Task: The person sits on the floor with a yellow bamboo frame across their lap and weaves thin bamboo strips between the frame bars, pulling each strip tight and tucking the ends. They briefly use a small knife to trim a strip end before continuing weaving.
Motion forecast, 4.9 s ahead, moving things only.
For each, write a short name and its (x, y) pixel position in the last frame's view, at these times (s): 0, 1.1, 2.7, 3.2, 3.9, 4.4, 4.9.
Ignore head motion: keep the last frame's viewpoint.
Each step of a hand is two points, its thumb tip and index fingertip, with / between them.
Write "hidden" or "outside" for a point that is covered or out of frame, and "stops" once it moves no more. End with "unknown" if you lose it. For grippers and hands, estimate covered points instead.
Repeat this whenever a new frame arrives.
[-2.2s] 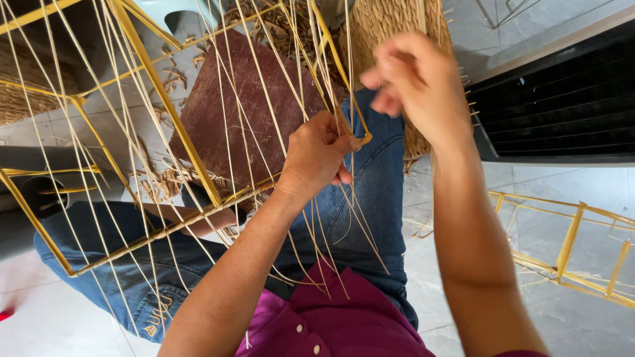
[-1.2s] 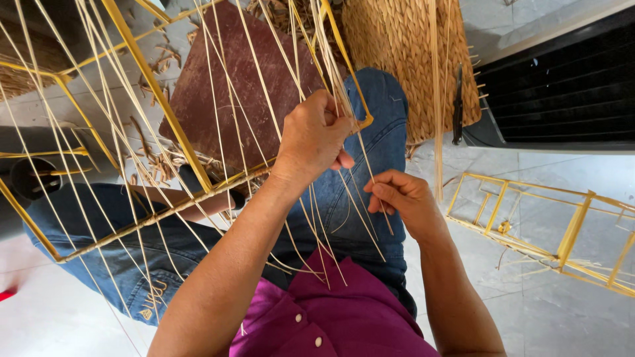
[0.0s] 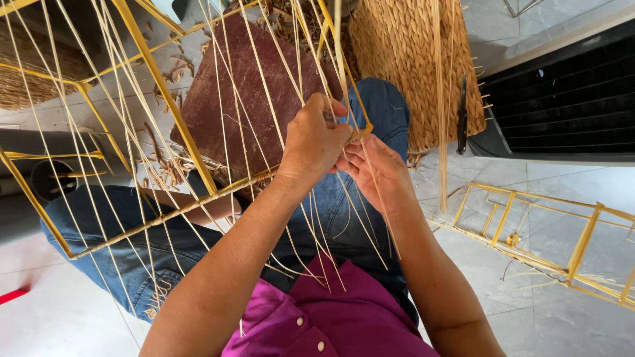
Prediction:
large yellow frame strung with bamboo strips: (181, 124) (183, 125) (187, 106) (191, 115) (180, 119) stops
flat pale binding strip: (340, 69) (297, 109) (296, 85) (298, 93) (294, 100) (359, 155) (388, 138)
thin round bamboo strip: (366, 154) (362, 154) (360, 135) (365, 145) (359, 149) (360, 156) (359, 156)
left hand: (347, 126)/(339, 117) (349, 125)/(356, 129) (364, 116)/(364, 122) (364, 120)/(367, 127) (353, 120)/(355, 129) (352, 121)/(357, 130) (361, 130)/(351, 123)
right hand: (372, 145)/(351, 141) (353, 153)/(344, 123) unknown

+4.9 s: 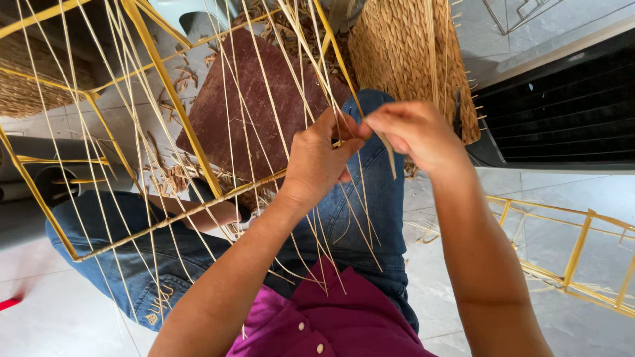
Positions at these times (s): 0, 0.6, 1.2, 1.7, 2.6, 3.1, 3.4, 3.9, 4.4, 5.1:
flat pale binding strip: (387, 147) (361, 144) (384, 126) (385, 79) (379, 136) (344, 80) (344, 86) (404, 109) (422, 130) hidden
thin round bamboo strip: (359, 164) (360, 166) (358, 159) (358, 176) (362, 163) (360, 164) (360, 165) (364, 165) (372, 191) (372, 191)
left hand: (361, 139)/(351, 132) (359, 133)/(359, 146) (349, 130)/(347, 106) (362, 145)/(356, 122) (360, 134)/(360, 137) (364, 129)/(354, 142) (359, 128)/(354, 142) (354, 120)/(350, 127) (380, 119)/(385, 79) (372, 124)/(372, 119)
right hand: (376, 121)/(368, 135) (372, 164)/(369, 151) (396, 125)/(382, 135) (358, 100)/(352, 113) (390, 132)/(386, 146) (383, 92)/(369, 102) (368, 116)/(353, 116) (392, 123)/(387, 122) (432, 135)/(427, 130) (363, 152)/(370, 146)

